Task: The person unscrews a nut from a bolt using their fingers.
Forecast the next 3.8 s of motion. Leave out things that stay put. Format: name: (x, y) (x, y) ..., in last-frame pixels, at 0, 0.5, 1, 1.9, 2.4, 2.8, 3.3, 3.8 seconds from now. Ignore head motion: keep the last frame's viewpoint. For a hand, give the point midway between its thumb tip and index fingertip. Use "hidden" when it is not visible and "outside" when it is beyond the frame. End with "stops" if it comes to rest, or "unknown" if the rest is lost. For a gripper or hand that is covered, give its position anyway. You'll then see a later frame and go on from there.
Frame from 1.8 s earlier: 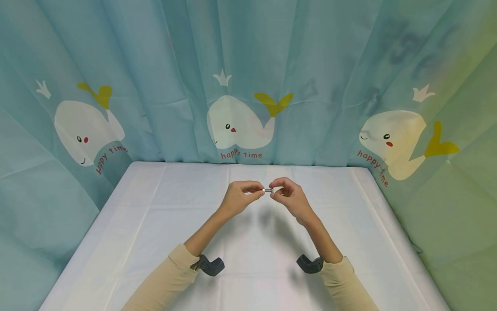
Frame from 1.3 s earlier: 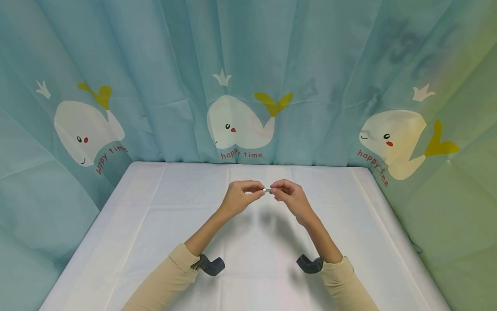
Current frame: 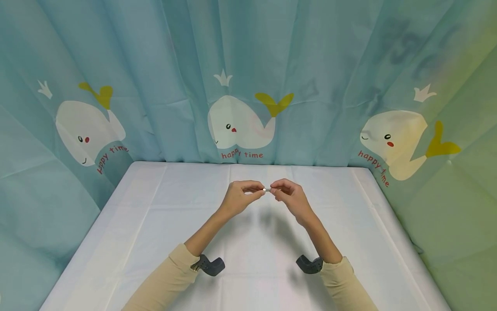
small silver bolt: (266, 190) (266, 190) (266, 190) (264, 192) (259, 198) (256, 204) (255, 209) (254, 211)
small metal nut: (272, 190) (273, 190) (272, 190) (272, 193) (274, 200) (273, 205) (273, 210) (273, 212)
left hand: (265, 192) (264, 192) (265, 192) (261, 194) (256, 200) (254, 205) (252, 210) (252, 211)
right hand: (271, 190) (271, 192) (271, 189) (272, 195) (273, 201) (273, 207) (273, 212) (273, 214)

